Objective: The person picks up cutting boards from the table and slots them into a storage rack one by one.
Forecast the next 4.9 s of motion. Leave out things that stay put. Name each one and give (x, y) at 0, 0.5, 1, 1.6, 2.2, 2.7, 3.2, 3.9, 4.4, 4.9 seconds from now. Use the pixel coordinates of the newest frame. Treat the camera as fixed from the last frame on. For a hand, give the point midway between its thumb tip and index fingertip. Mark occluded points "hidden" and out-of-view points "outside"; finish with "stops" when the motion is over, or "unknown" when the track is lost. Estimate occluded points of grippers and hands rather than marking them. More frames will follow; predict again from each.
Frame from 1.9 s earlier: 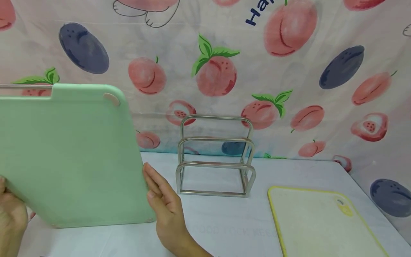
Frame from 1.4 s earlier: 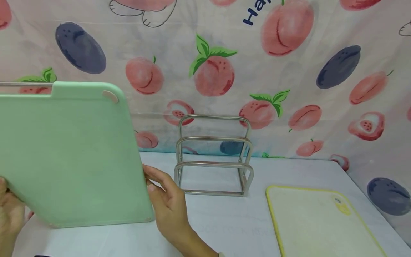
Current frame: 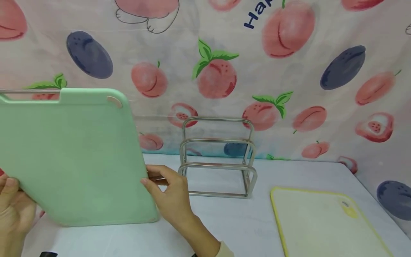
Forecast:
green cutting board: (79, 158) (76, 158) (75, 158) (77, 160) (77, 160) (81, 157) (81, 146) (89, 129) (96, 119) (104, 110)
left hand: (17, 176) (18, 175) (17, 176) (22, 180) (31, 180) (33, 179) unknown
right hand: (145, 174) (145, 174) (144, 175) (144, 175) (145, 172) (146, 166) (148, 155) (153, 134) (162, 125) (170, 120)

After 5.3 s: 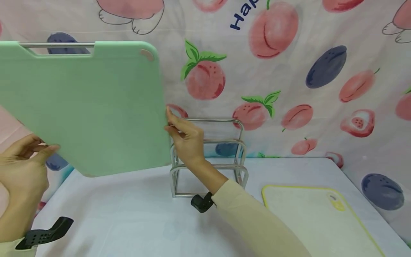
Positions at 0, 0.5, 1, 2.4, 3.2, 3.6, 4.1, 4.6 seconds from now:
green cutting board: (98, 110) (112, 108) (123, 111) (141, 111) (150, 111) (157, 110) (166, 110) (170, 110)
left hand: (52, 137) (69, 132) (81, 134) (102, 134) (112, 134) (118, 133) (125, 133) (130, 133)
right hand: (167, 120) (178, 119) (185, 119) (201, 118) (210, 118) (215, 118) (222, 118) (227, 118)

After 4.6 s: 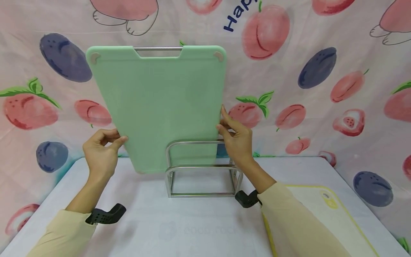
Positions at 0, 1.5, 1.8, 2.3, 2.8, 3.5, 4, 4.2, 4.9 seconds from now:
green cutting board: (165, 111) (180, 110) (185, 110) (193, 110) (198, 110) (203, 110) stops
left hand: (125, 134) (139, 133) (142, 133) (148, 133) (154, 133) (159, 133) (161, 132) stops
right hand: (221, 118) (233, 119) (237, 119) (243, 121) (249, 121) (255, 121) stops

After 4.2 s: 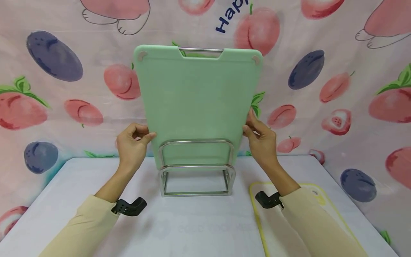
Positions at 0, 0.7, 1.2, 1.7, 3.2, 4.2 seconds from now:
left hand: (154, 132) (155, 130) (156, 128) (156, 126) (157, 125) (144, 155)
right hand: (248, 119) (246, 118) (245, 116) (243, 114) (243, 115) (248, 151)

